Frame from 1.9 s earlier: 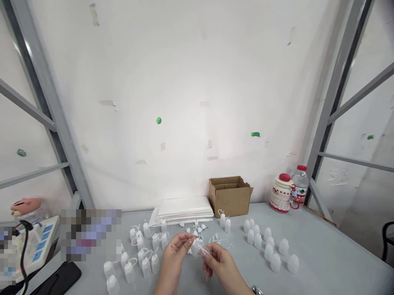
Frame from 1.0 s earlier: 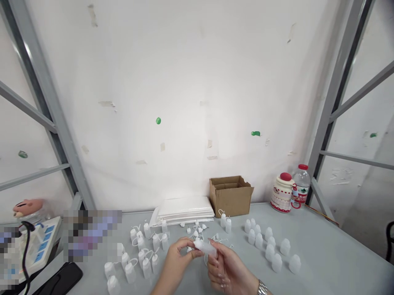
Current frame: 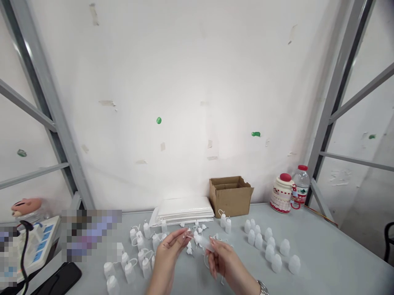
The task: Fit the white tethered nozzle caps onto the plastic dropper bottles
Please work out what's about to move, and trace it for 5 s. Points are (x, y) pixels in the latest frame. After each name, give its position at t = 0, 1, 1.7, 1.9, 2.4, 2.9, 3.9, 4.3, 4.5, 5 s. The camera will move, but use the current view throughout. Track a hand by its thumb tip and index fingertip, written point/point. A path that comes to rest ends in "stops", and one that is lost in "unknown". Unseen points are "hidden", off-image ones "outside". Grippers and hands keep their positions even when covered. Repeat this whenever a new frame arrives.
translucent plastic dropper bottle: (206, 244) (202, 247) (202, 248) (202, 248) (202, 247) (201, 247) (199, 253) (231, 223) (237, 230) (236, 232)
white tethered nozzle cap: (197, 238) (194, 241) (194, 243) (195, 244) (194, 241) (194, 242) (195, 245) (229, 216) (237, 224) (236, 226)
left hand: (186, 233)/(186, 229) (187, 235)/(190, 228) (188, 237)/(191, 230) (189, 239)/(191, 231) (188, 239)/(190, 231) (188, 238)/(190, 231) (192, 235)/(197, 232) (197, 243)/(198, 238) (210, 264)/(212, 254) (210, 268)/(218, 271)
right hand: (212, 235)/(207, 254) (208, 244)/(205, 258) (207, 250)/(205, 261) (206, 249)/(204, 262) (207, 248)/(206, 262) (206, 250)/(205, 262) (199, 260)/(196, 256) (229, 225)/(229, 225) (235, 227)/(235, 228) (235, 228)/(233, 232)

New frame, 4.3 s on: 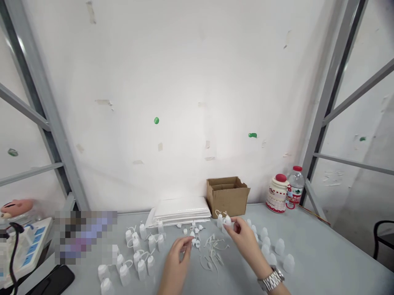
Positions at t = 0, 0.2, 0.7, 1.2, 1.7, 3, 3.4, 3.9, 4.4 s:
translucent plastic dropper bottle: (228, 223) (233, 230) stops
white tethered nozzle cap: (226, 216) (233, 224) stops
translucent plastic dropper bottle: hidden hidden hidden hidden (250, 237) (200, 255) (202, 255) (203, 255) (199, 257)
white tethered nozzle cap: hidden hidden (208, 268) (203, 257) (197, 245) stops
left hand: (193, 243)/(195, 239) (206, 264)/(209, 255) (207, 269)/(214, 272) (204, 258)/(206, 262) (200, 246)/(194, 246) (198, 242)/(198, 240) (198, 244)/(200, 243) (198, 249)/(203, 244) (195, 251)/(201, 248)
right hand: (225, 225)/(226, 225) (231, 227)/(232, 228) (231, 228)/(230, 232) (240, 215)/(241, 221) (249, 231)/(248, 235) (197, 267)/(197, 268) (198, 263)/(201, 268) (201, 260)/(199, 262) (191, 265)/(199, 277)

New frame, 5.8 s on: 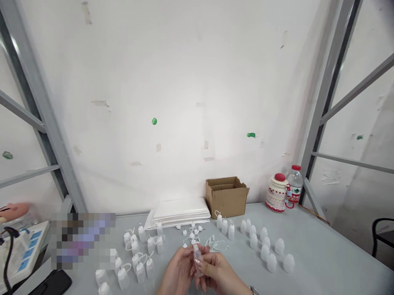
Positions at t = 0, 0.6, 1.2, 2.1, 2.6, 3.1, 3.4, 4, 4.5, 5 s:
left hand: (194, 248)/(203, 248) (192, 247)/(201, 243) (193, 247)/(202, 244) (196, 252)/(207, 250) (193, 249)/(200, 244) (193, 247)/(196, 243) stops
right hand: (197, 259)/(194, 276) (193, 261)/(195, 270) (196, 259)/(196, 272) (204, 256)/(196, 272) (197, 262)/(193, 268) (197, 262)/(193, 269) (196, 266)/(192, 265) (194, 263)/(190, 261) (194, 259)/(191, 259) (195, 260)/(196, 259)

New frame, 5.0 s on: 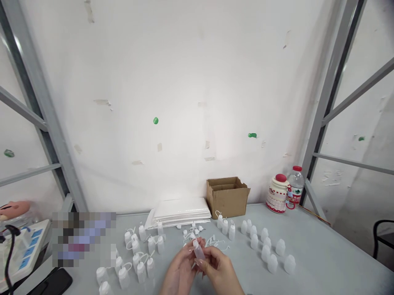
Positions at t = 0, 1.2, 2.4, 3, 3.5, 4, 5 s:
left hand: (193, 248)/(199, 241) (193, 246)/(202, 242) (194, 242)/(200, 244) stops
right hand: (195, 260)/(196, 259) (198, 258)/(196, 262) (199, 259)/(195, 266) (200, 256)/(194, 262) (202, 254)/(195, 262) (205, 253)/(196, 261) (201, 253)/(197, 267)

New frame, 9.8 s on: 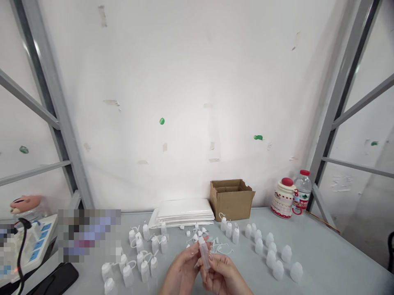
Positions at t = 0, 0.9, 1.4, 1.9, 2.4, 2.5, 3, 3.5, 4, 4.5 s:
white tethered nozzle cap: (201, 240) (196, 246) (198, 244) (197, 245) (197, 242) (198, 243) (198, 247) (194, 246) (197, 244) (196, 243)
left hand: (196, 250)/(205, 241) (194, 248)/(202, 244) (195, 248)/(204, 243) (196, 250)/(203, 248) (194, 242)/(204, 241) (194, 240)/(203, 239) (198, 244)/(205, 246) (195, 240)/(202, 248) (196, 240)/(204, 243) (199, 244)/(203, 239)
right hand: (209, 256)/(200, 266) (201, 260)/(196, 270) (205, 256)/(197, 271) (203, 259)/(197, 274) (206, 255)/(199, 269) (205, 255)/(198, 269) (206, 258)/(199, 273) (199, 261)/(196, 266) (205, 258)/(199, 271) (204, 255)/(194, 266)

